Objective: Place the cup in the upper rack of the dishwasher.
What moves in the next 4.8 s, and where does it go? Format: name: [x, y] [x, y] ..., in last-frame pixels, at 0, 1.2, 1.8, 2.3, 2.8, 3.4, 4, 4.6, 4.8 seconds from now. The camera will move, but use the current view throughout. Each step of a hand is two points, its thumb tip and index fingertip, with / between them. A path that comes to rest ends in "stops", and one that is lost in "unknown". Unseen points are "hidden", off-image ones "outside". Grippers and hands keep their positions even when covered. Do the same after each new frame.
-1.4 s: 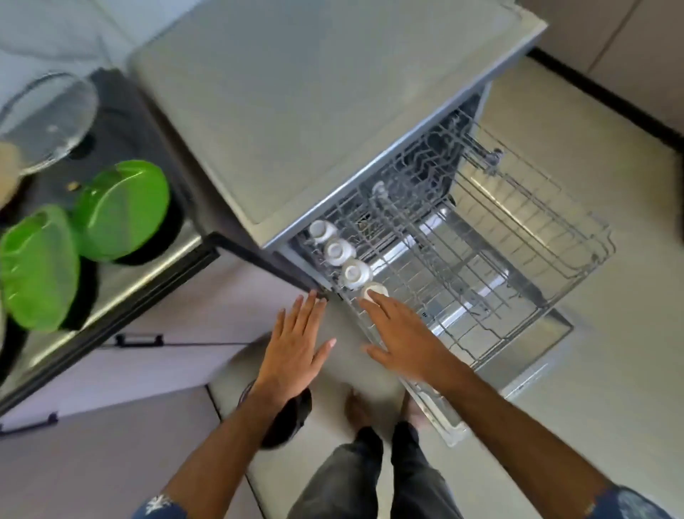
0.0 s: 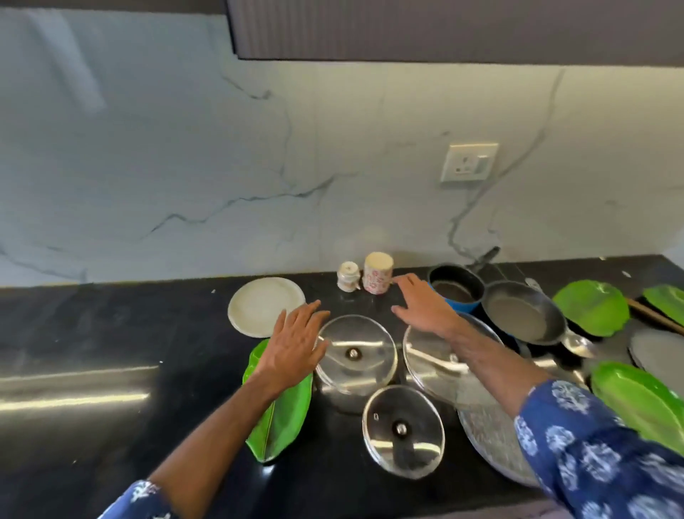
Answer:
small white cup with orange pattern: [348, 276] [352, 271] [367, 264] [531, 440] outside hidden hidden outside outside
cream mug with red flowers: [377, 273] [421, 273] [459, 327] outside hidden hidden hidden hidden hidden
left hand: [327, 341]/[325, 313] [352, 283]/[349, 262] [375, 271]/[368, 255] [533, 410]/[552, 427] outside unknown
right hand: [392, 309]/[395, 282] [430, 274]/[434, 266] [485, 333]/[462, 331] outside unknown

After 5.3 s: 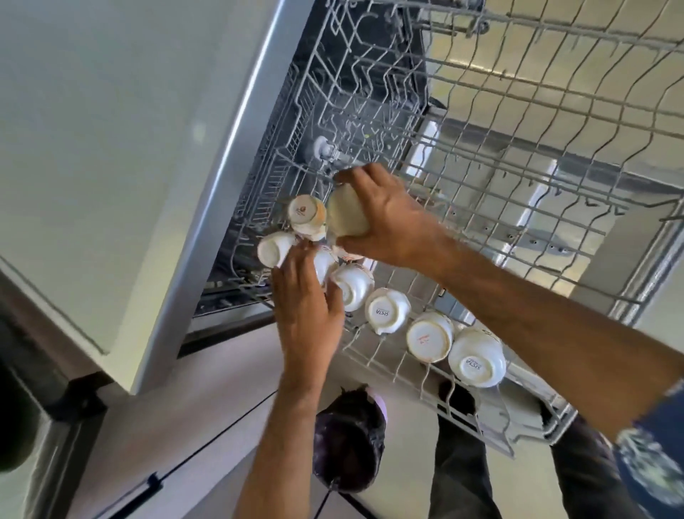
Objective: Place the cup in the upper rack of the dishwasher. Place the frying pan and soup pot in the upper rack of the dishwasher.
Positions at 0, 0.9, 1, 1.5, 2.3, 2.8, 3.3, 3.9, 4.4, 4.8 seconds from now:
left hand: [333, 282]/[317, 244] [332, 288]/[307, 246] [333, 288]/[308, 247] [349, 308]/[323, 270] outside outside outside outside outside outside
right hand: [341, 244]/[340, 175] [342, 249]/[337, 193] [342, 247]/[343, 192] [400, 279]/[397, 212] outside outside outside outside outside unknown

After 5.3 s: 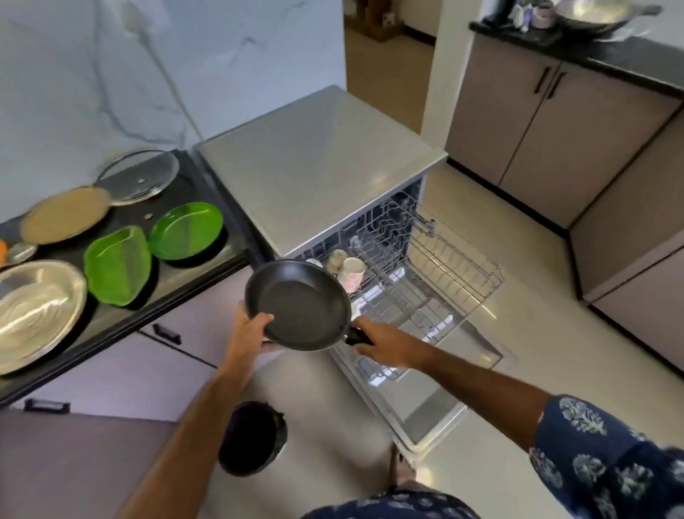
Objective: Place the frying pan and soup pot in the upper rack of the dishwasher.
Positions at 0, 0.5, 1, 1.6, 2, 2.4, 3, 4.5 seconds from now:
black frying pan with blue outside: [298, 305] [380, 270] [378, 252] [369, 256] stops
left hand: [273, 317]/[263, 300] [365, 263]/[358, 263] [351, 232]/[358, 204] [346, 239]/[359, 202] [346, 240]/[359, 203] [355, 247]/[358, 212] [273, 353]/[236, 330] outside
right hand: [352, 349]/[349, 329] [415, 306]/[417, 299] [400, 282]/[403, 278] [393, 285]/[395, 279] [400, 289]/[399, 277] [414, 287]/[409, 268] [330, 303]/[308, 265] outside

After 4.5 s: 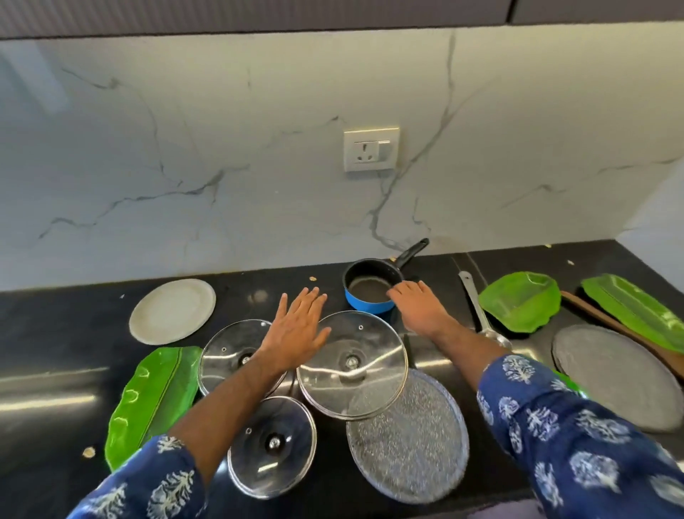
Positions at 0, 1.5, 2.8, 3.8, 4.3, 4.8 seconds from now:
small blue soup pot: [372, 286] outside hidden hidden hidden hidden
left hand: [329, 325]/[322, 291] outside unknown
right hand: [409, 312]/[390, 292] outside unknown

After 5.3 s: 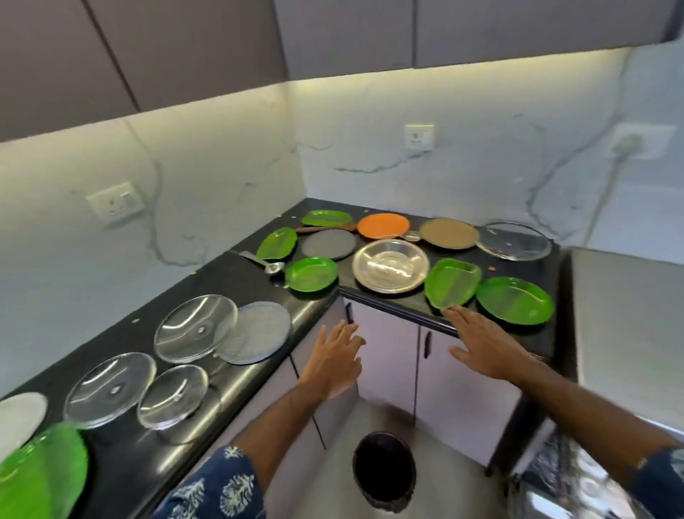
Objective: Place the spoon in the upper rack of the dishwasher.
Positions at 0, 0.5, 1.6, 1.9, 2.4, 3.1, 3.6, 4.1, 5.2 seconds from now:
steel ladle: [264, 263] [264, 263] [257, 263] [262, 261] [341, 237] [388, 246] [370, 239] [368, 240] [556, 505]
wooden spoon: [328, 228] [328, 228] [328, 228] [328, 228] [328, 228] [328, 228] [333, 224] [333, 221] [541, 346]
left hand: [356, 360]/[363, 340] [215, 328]/[218, 310] [232, 281]/[238, 271] [245, 278]/[255, 256] [325, 249]/[322, 249] [324, 232]/[326, 228] [312, 230]/[315, 222] [309, 225]/[316, 221] [505, 369]/[515, 366]
right hand: [447, 345]/[445, 306] [282, 308]/[279, 284] [265, 278]/[269, 265] [265, 270]/[274, 255] [355, 212]/[360, 222] [381, 226]/[374, 233] [368, 226]/[361, 230] [367, 227]/[361, 231] [573, 460]/[575, 456]

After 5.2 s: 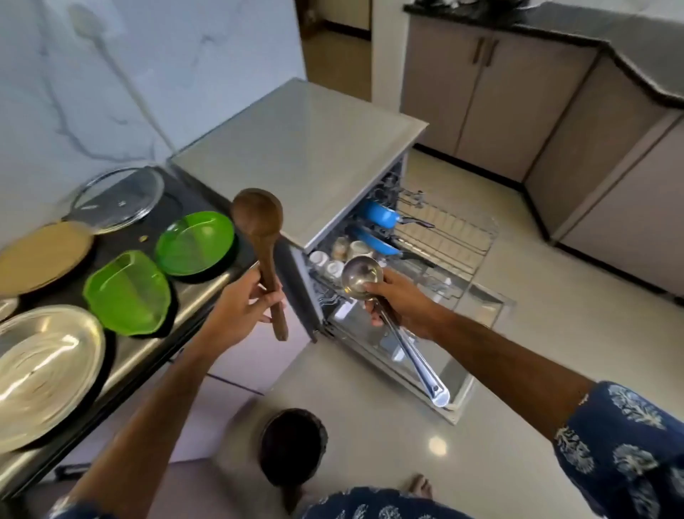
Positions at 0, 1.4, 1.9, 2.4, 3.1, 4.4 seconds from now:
steel ladle: [391, 321] [505, 169] [491, 170] [459, 197] [463, 190] [463, 190]
wooden spoon: [265, 251] [401, 182] [404, 174] [403, 179] [416, 174] [476, 217]
left hand: [273, 297]/[278, 287] [402, 191]/[409, 179] [402, 184]/[420, 167] [401, 185]/[409, 172] [400, 190]/[395, 183] [404, 181]/[409, 166]
right hand: [362, 287]/[358, 284] [527, 167]/[517, 160] [504, 164]/[495, 161] [465, 200]/[459, 197] [423, 164]/[419, 158] [478, 211]/[478, 212]

